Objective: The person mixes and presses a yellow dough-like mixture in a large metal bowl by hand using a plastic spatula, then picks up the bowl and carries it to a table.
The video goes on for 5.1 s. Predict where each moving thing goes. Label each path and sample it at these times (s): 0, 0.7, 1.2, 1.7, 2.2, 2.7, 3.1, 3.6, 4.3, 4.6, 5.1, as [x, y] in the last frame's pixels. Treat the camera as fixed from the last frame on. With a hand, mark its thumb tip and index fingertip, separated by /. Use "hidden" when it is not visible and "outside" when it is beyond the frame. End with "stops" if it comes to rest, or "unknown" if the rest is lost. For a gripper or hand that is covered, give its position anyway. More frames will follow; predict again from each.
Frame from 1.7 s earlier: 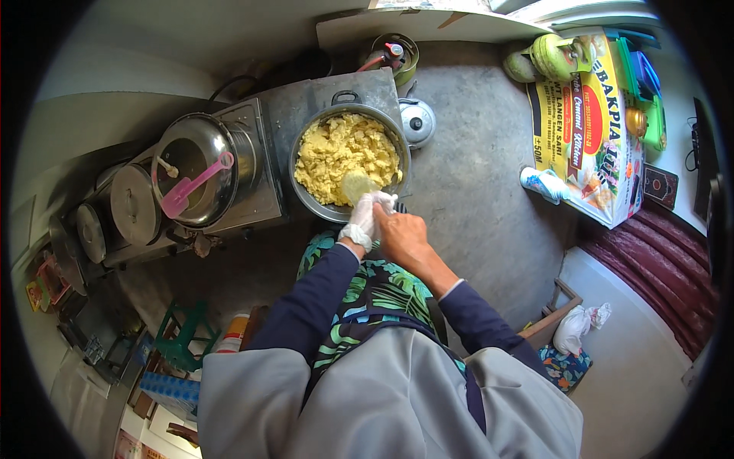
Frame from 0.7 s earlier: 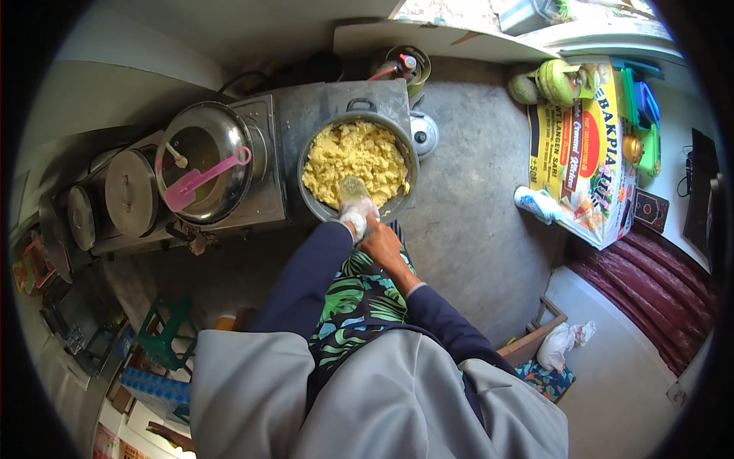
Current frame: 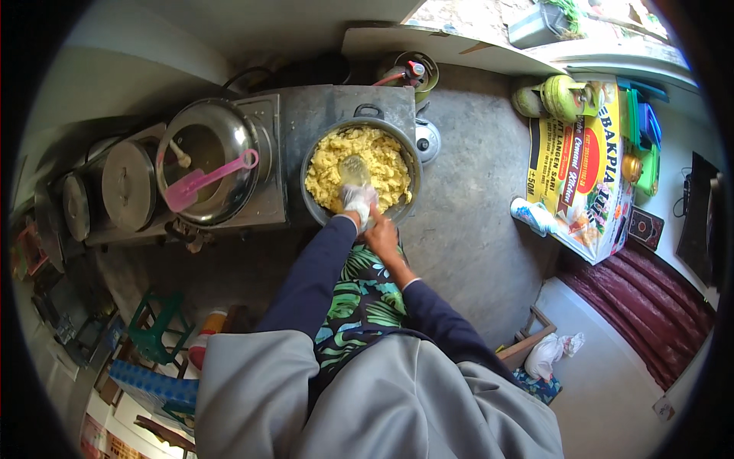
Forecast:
clear glass bottle: [357, 178] [341, 186] [340, 188] [347, 204] [348, 208] [368, 205] [386, 185] [383, 183] [379, 196] [367, 209] [358, 210]
left hand: [365, 190]/[364, 195] [362, 198]/[361, 199] [345, 191]/[360, 192] [373, 208]/[376, 210] [376, 212]/[383, 217] [395, 225]/[387, 230] [404, 186]/[414, 190] [395, 174]/[402, 175] [390, 207]/[392, 210] [390, 196]/[396, 196] [390, 195]/[398, 196]
right hand: [363, 229]/[372, 200] [350, 236]/[351, 207] [344, 221]/[341, 206] [369, 244]/[364, 219] [370, 248]/[369, 225] [380, 247]/[384, 221] [407, 219]/[406, 205] [401, 203]/[402, 194] [391, 243]/[390, 219] [406, 230]/[390, 216] [403, 239]/[388, 216]

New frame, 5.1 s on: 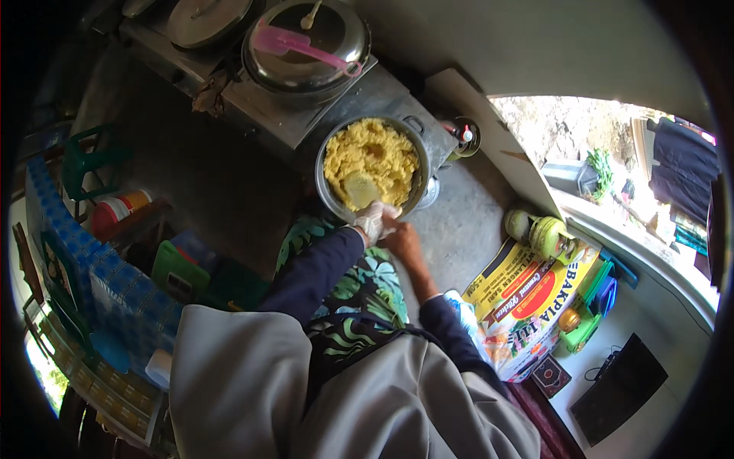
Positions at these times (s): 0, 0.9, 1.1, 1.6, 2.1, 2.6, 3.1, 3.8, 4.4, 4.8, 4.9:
clear glass bottle: [364, 194] [357, 195] [360, 198] [360, 212] [344, 205] [345, 201] [345, 200] [348, 202] [352, 202] [343, 202] [342, 202]
pink plastic spatula: [304, 50] [299, 42] [316, 45] [395, 205] [375, 204] [344, 203] [369, 197] [368, 194] [372, 193] [362, 191] [341, 198]
left hand: [393, 206]/[399, 211] [343, 208]/[340, 203] [354, 212]/[347, 207] [366, 231]/[365, 235] [338, 229]/[335, 227] [324, 224]/[321, 216] [315, 209]/[317, 197] [328, 218]/[333, 189] [324, 216]/[335, 198] [329, 214]/[323, 207] [321, 215]/[327, 204]
right hand: [383, 242]/[385, 216] [324, 69]/[324, 44] [336, 68]/[331, 54] [403, 223]/[405, 214] [376, 215]/[377, 213] [356, 215]/[357, 210] [365, 209]/[367, 206] [367, 203]/[367, 201] [369, 207]/[370, 202] [367, 204]/[367, 203] [356, 207]/[356, 203]

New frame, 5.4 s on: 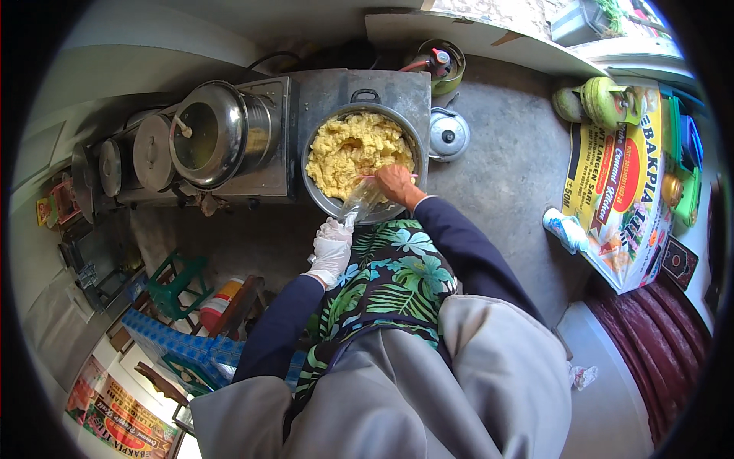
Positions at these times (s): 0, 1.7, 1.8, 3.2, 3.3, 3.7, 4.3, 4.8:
clear glass bottle: [359, 204] [349, 219] [351, 218] [353, 215] [359, 212] [360, 215] [357, 217] [353, 222]
pink plastic spatula: [374, 176] [356, 214] [361, 207] [364, 204] [381, 184] [383, 184] [377, 189] [369, 197]
left hand: [343, 234]/[337, 220] [358, 246]/[353, 222] [361, 245]/[356, 222] [352, 231]/[359, 232] [353, 229]/[361, 232] [346, 230]/[361, 221] [342, 231]/[356, 237] [338, 233]/[369, 231]
right hand: [375, 185]/[380, 186] [376, 226]/[364, 214] [380, 219]/[369, 207] [386, 214]/[376, 203] [393, 202]/[384, 191] [397, 199]/[390, 189] [388, 207]/[378, 195] [385, 207]/[377, 198]

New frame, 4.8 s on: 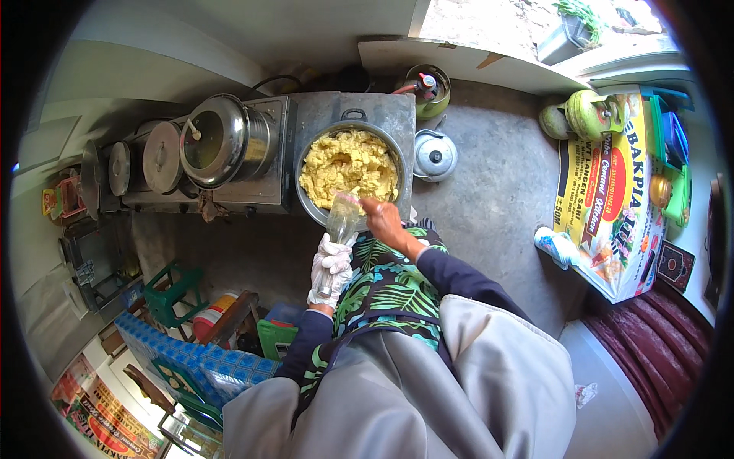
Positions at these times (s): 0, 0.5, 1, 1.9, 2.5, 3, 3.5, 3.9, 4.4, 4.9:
left hand: [326, 233]/[355, 232] [323, 237]/[356, 234] [328, 236]/[343, 236] [355, 227]/[354, 223] [352, 251]/[349, 226] [349, 262]/[337, 225] [331, 264]/[316, 228] [324, 262]/[311, 228] stops
right hand: [372, 213]/[365, 205] [368, 225]/[361, 215] [377, 214]/[369, 202] [377, 217]/[377, 211] [372, 220]/[364, 208] [373, 217]/[366, 207] [389, 217]/[381, 209] [388, 207]/[380, 203] [382, 212]/[376, 207] [379, 210]/[376, 207]

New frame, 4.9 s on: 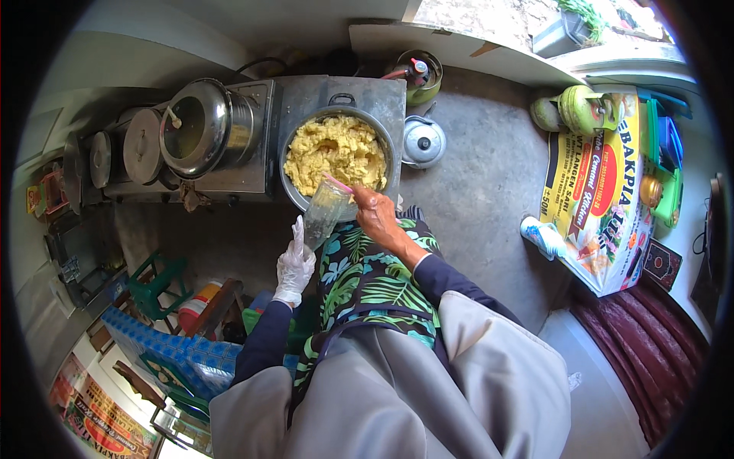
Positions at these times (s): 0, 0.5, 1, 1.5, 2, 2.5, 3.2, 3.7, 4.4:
clear glass bottle: [323, 216] [326, 218] [335, 216] [338, 220] [319, 237] [260, 379] [277, 431] [232, 430] [231, 415]
pink plastic spatula: [347, 190] [350, 188] [365, 177] [349, 204] [396, 141] [332, 166] [232, 301] [190, 370] [206, 433]
left hand: [308, 256]/[297, 222] [313, 256]/[299, 221] [351, 262]/[340, 228] [349, 247]/[353, 255] [346, 286]/[340, 266] [278, 396]/[269, 383] [277, 440]/[274, 434] [227, 435]/[227, 431] [229, 424]/[231, 418]
right hand: [366, 204]/[362, 201] [366, 191]/[365, 191] [373, 186]/[372, 185] [375, 196]/[364, 188] [405, 164]/[406, 160] [347, 175]/[349, 172] [245, 289]/[245, 288] [195, 348]/[195, 347] [219, 408]/[216, 406]

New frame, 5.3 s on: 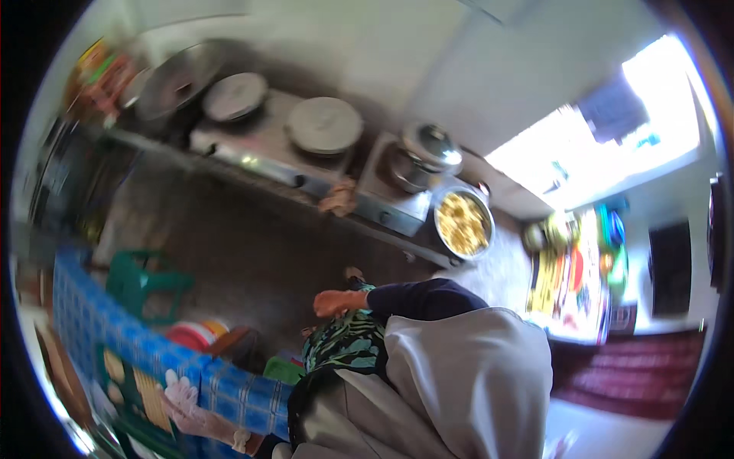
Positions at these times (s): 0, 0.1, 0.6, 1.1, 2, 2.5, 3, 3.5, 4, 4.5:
large metal pot of yellow dough: [462, 223] [462, 223] [462, 223] [462, 223] [459, 236] [450, 259] [352, 256] [227, 233] [172, 221] [167, 219]
left hand: [181, 394]/[165, 384] [203, 338]/[189, 321] [388, 237]/[378, 233] [415, 256]/[423, 269] [426, 257]/[432, 264] [409, 258]/[412, 276] [288, 256]/[299, 279] [196, 273]/[208, 281] [146, 249]/[156, 267] [139, 246]/[149, 263]
right hand: [327, 318]/[326, 313] [358, 299]/[356, 294] [435, 323]/[432, 326] [479, 212]/[478, 212] [467, 206]/[470, 209] [477, 237]/[478, 248] [406, 215]/[407, 213] [284, 174]/[288, 181] [230, 165]/[231, 172] [237, 166]/[240, 176]

